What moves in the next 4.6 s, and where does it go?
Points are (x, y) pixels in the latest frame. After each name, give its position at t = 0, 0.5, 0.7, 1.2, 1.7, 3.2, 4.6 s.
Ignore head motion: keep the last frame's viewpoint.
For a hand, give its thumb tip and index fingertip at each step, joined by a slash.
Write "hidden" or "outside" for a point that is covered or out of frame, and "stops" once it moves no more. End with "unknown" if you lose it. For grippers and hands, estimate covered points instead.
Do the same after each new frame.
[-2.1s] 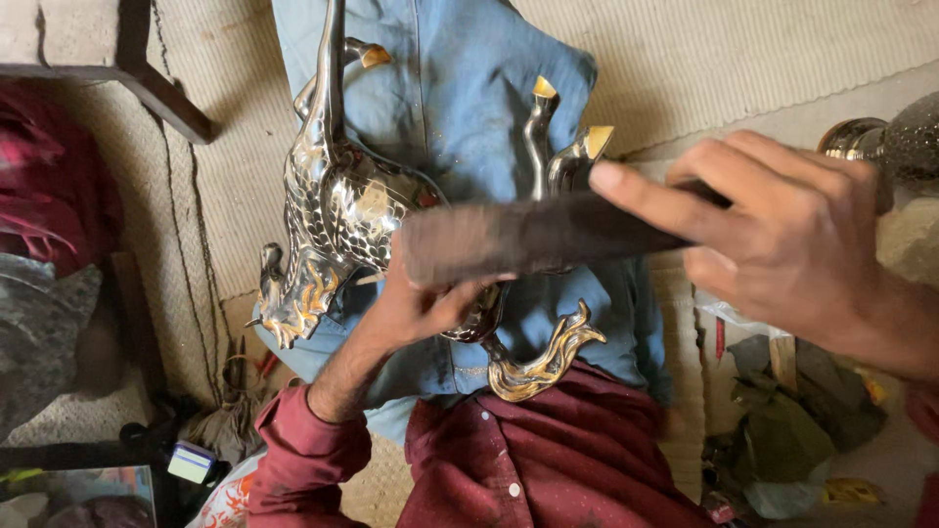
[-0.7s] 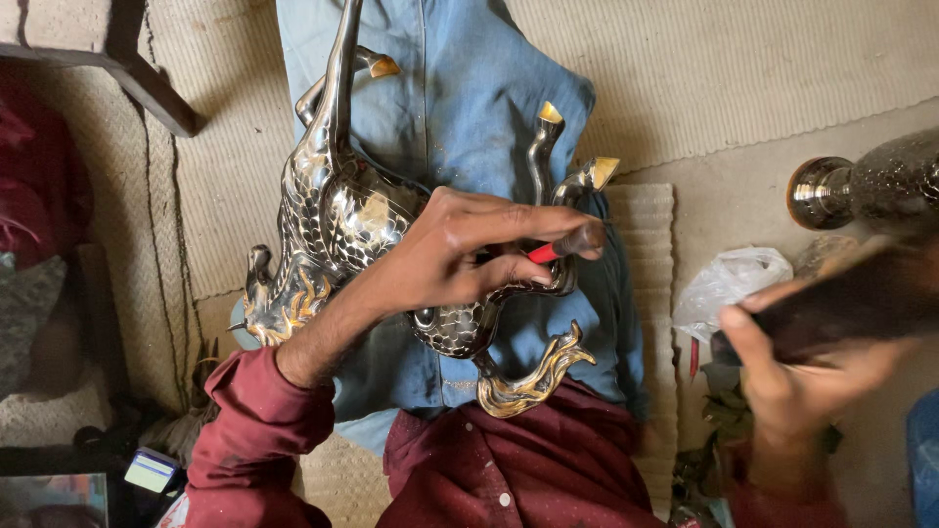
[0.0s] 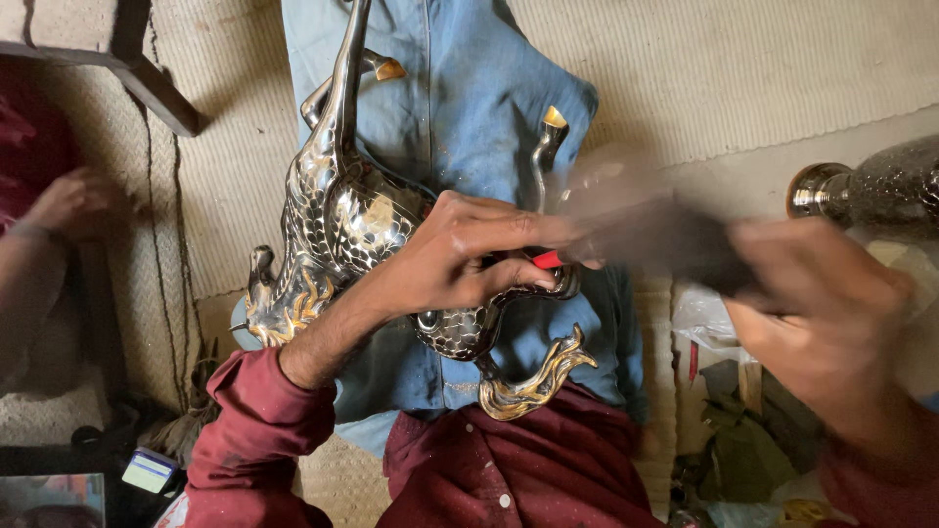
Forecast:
dark wooden mallet: (675, 242) (661, 222) (650, 229) (649, 221) (661, 221) (706, 251) (788, 230)
small chisel with red band: (550, 260) (553, 254) (552, 257) (549, 256) (548, 254) (470, 213) (533, 287)
black and gold metal unicorn statue: (377, 223) (378, 222) (376, 222) (370, 222) (367, 222) (345, 224) (379, 244)
left hand: (546, 290)/(585, 231) (549, 285)/(583, 236) (551, 284)/(589, 221) (552, 286)/(592, 220) (548, 285)/(593, 220) (486, 237)/(503, 172) (531, 327)/(559, 257)
right hand: (732, 273)/(783, 222) (720, 262)/(747, 192) (723, 272)/(767, 186) (730, 252)/(745, 257) (736, 258)/(741, 195) (647, 316)/(662, 286) (699, 332)/(796, 245)

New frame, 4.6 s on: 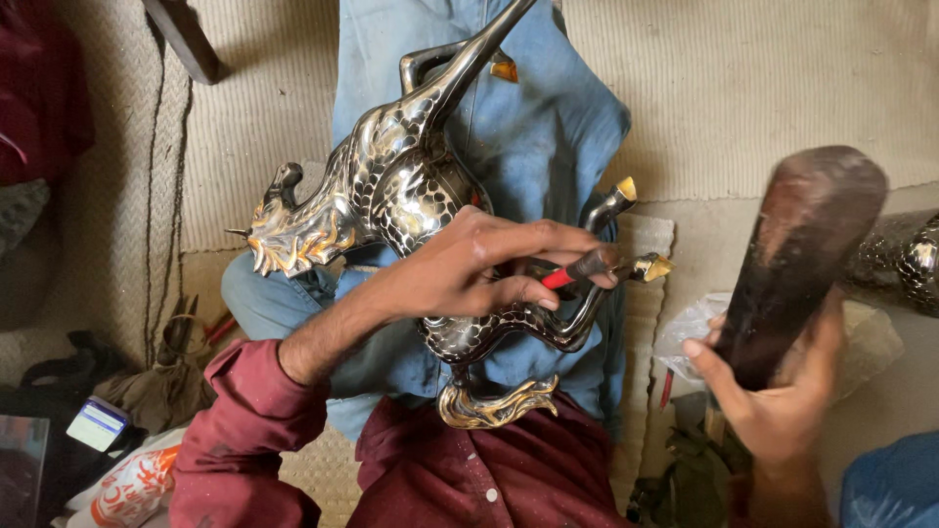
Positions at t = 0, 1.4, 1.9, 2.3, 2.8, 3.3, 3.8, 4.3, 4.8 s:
dark wooden mallet: (795, 264) (683, 273) (760, 271) (768, 277) (701, 264) (835, 237) (805, 269) (684, 264) (868, 279)
small chisel with red band: (569, 273) (552, 285) (556, 287) (554, 283) (556, 281) (553, 287) (549, 291) (555, 281) (551, 281)
left hand: (559, 312)/(602, 247) (547, 308)/(586, 262) (547, 312)/(582, 267) (543, 307)/(581, 258) (546, 302)/(580, 256) (546, 309)/(574, 260) (539, 306)/(570, 264) (544, 304)/(579, 261) (539, 304)/(570, 257)
right hand: (699, 347)/(800, 278) (757, 339)/(768, 273) (759, 337)/(767, 302) (767, 326)/(785, 301) (759, 332)/(764, 298) (754, 328)/(793, 278) (752, 337)/(759, 279) (746, 328)/(747, 248) (771, 328)/(792, 280)

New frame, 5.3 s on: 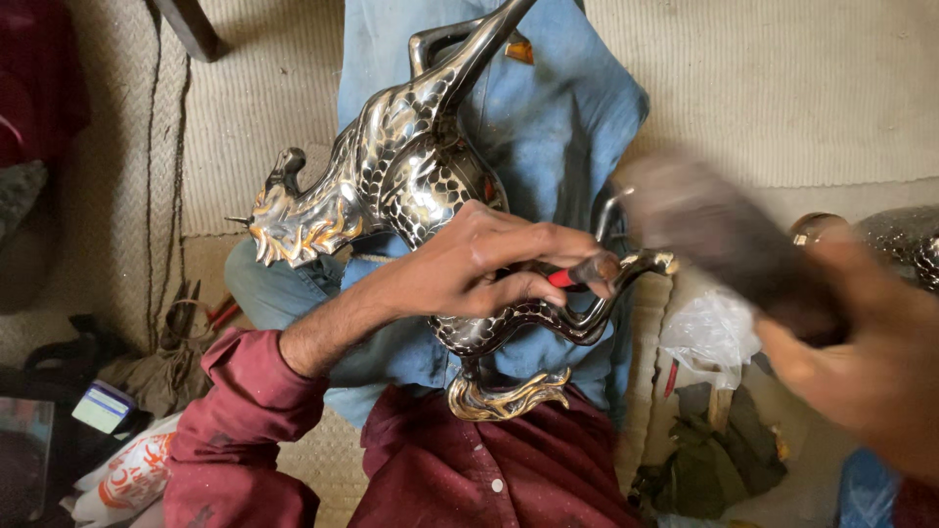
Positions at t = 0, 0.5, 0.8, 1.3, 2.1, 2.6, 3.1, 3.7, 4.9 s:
dark wooden mallet: (737, 249) (695, 253) (810, 233) (881, 235) (692, 257) (693, 256) (720, 260) (749, 274) (609, 222)
small chisel with red band: (571, 276) (570, 276) (570, 281) (571, 275) (567, 276) (567, 273) (569, 276) (568, 280) (520, 251)
left hand: (558, 298)/(595, 249) (560, 304)/(598, 257) (557, 305)/(586, 261) (563, 299)/(596, 247) (557, 301)/(596, 253) (557, 299)/(594, 252) (559, 300)/(595, 264) (554, 304)/(598, 260) (514, 277)/(541, 222)
right hand: (760, 323)/(774, 265) (774, 329)/(776, 247) (769, 327)/(800, 241) (779, 322)/(765, 285) (786, 316)/(770, 257) (793, 308)/(798, 279) (778, 319)/(787, 234) (788, 332)/(799, 244) (717, 277)/(684, 197)

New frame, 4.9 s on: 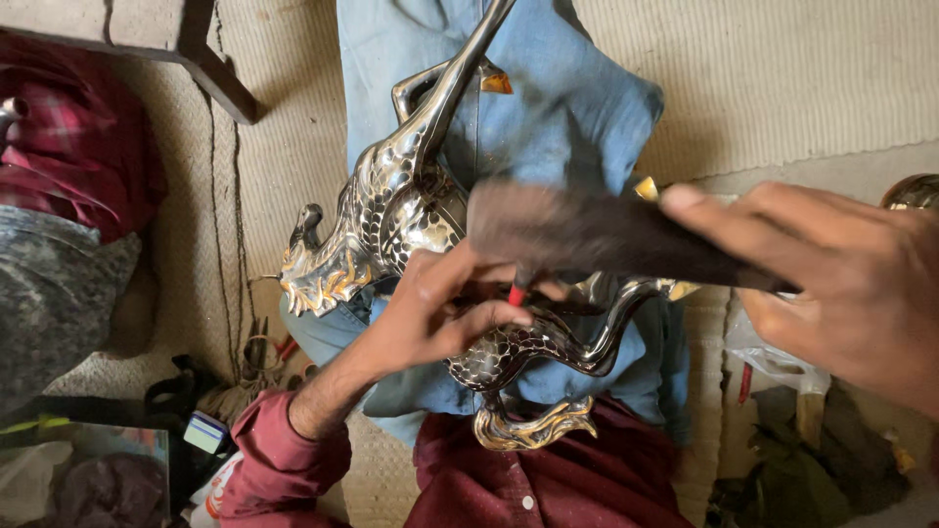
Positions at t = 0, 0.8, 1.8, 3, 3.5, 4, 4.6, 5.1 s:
dark wooden mallet: (624, 238) (665, 190) (657, 211) (691, 183) (653, 213) (669, 223) (811, 313) (764, 276)
small chisel with red band: (519, 287) (521, 293) (523, 283) (525, 281) (528, 279) (539, 273) (520, 284) (502, 295)
left hand: (518, 313)/(536, 257) (519, 316)/(533, 268) (520, 306)/(536, 254) (521, 306)/(535, 251) (526, 307)/(539, 250) (535, 295)/(555, 239) outside (523, 334)/(532, 269)
right hand: (756, 287)/(701, 206) (746, 272)/(705, 181) (744, 279)/(708, 172) (750, 277)/(727, 172) (737, 271)/(735, 149) (754, 259)/(731, 176) (685, 311)/(801, 281) (663, 320)/(712, 298)

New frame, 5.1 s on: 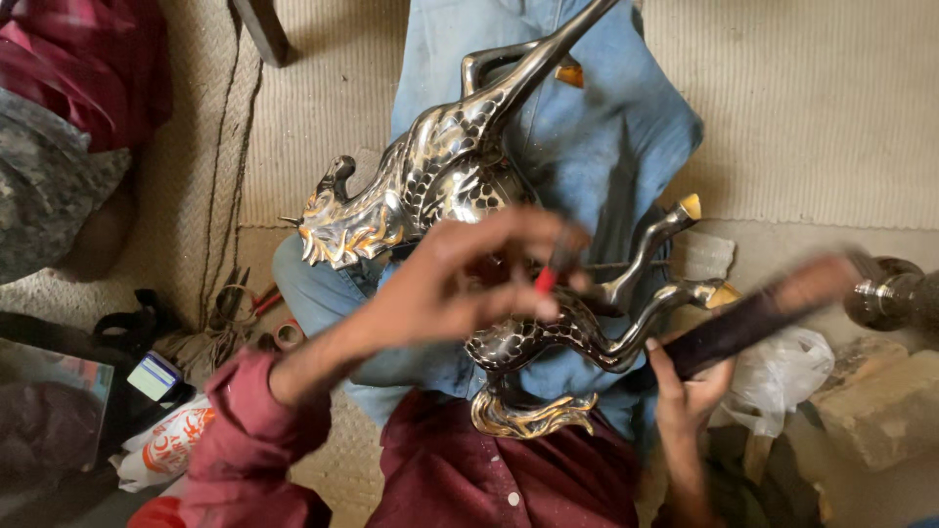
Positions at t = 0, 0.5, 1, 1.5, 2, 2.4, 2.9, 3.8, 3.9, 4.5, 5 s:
dark wooden mallet: (756, 315) (863, 297) (866, 352) (776, 237) (755, 244) (718, 252) (740, 252) (848, 252) (851, 269) (895, 353) (728, 258)
small chisel with red band: (550, 273) (575, 267) (579, 268) (581, 268) (582, 265) (580, 266) (581, 268) (563, 291) stops
left hand: (563, 314)/(587, 252) (566, 301)/(599, 235) (570, 301)/(609, 235) (571, 301)/(610, 232) (571, 299)/(612, 228) (570, 298)/(615, 235) (570, 298)/(615, 234) (563, 317)/(590, 256) stops
right hand: (654, 341)/(702, 328) (764, 331)/(828, 303) (849, 322)/(865, 328) (780, 318)/(795, 234) (772, 317)/(790, 218) (761, 317)/(788, 220) (763, 318)/(773, 222) (759, 332)/(826, 280) (755, 340)/(820, 306) (783, 326)/(824, 340) (763, 326)/(798, 232)

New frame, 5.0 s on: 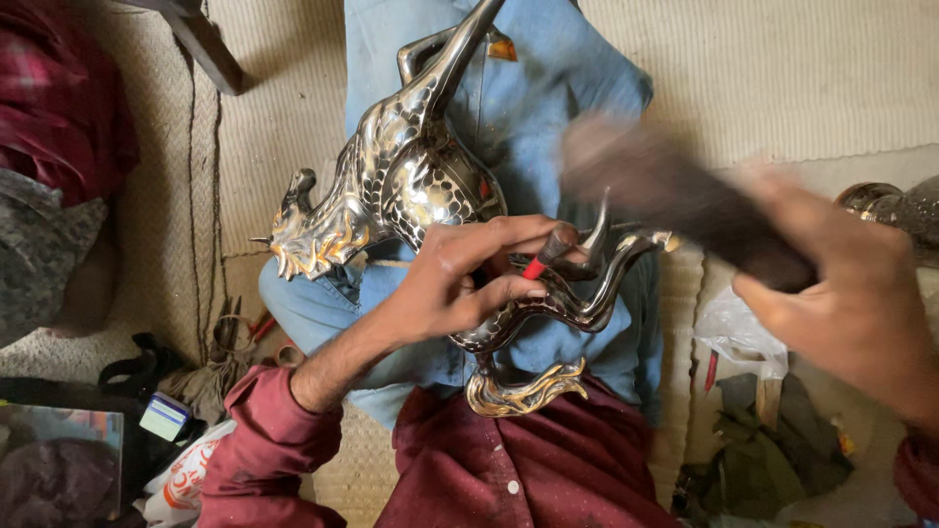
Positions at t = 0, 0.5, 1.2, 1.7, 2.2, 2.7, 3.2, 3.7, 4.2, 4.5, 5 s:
dark wooden mallet: (690, 205) (687, 187) (656, 211) (806, 115) (846, 134) (647, 163) (647, 187) (654, 198) (634, 230) (676, 196) (658, 218)
small chisel with red band: (541, 263) (541, 262) (507, 250) (511, 258) (512, 261) (516, 256) (517, 261) (520, 256) (520, 261) (525, 256) (521, 249)
left hand: (538, 290)/(556, 227) (543, 292)/(561, 225) (516, 279)/(511, 207) (518, 288)/(520, 219) (518, 287)/(522, 225) (521, 286)/(522, 218) (521, 290)/(524, 230) (525, 287)/(533, 226) (525, 287)/(530, 224) (524, 289)/(534, 219) (525, 281)/(542, 211)
right hand: (735, 266)/(748, 168) (719, 265)/(720, 165) (749, 257)/(722, 170) (724, 227)/(769, 121) (742, 254)/(738, 205) (710, 246)/(697, 139) (738, 259)/(674, 179) (738, 260)/(709, 156) (731, 261)/(700, 166) stops

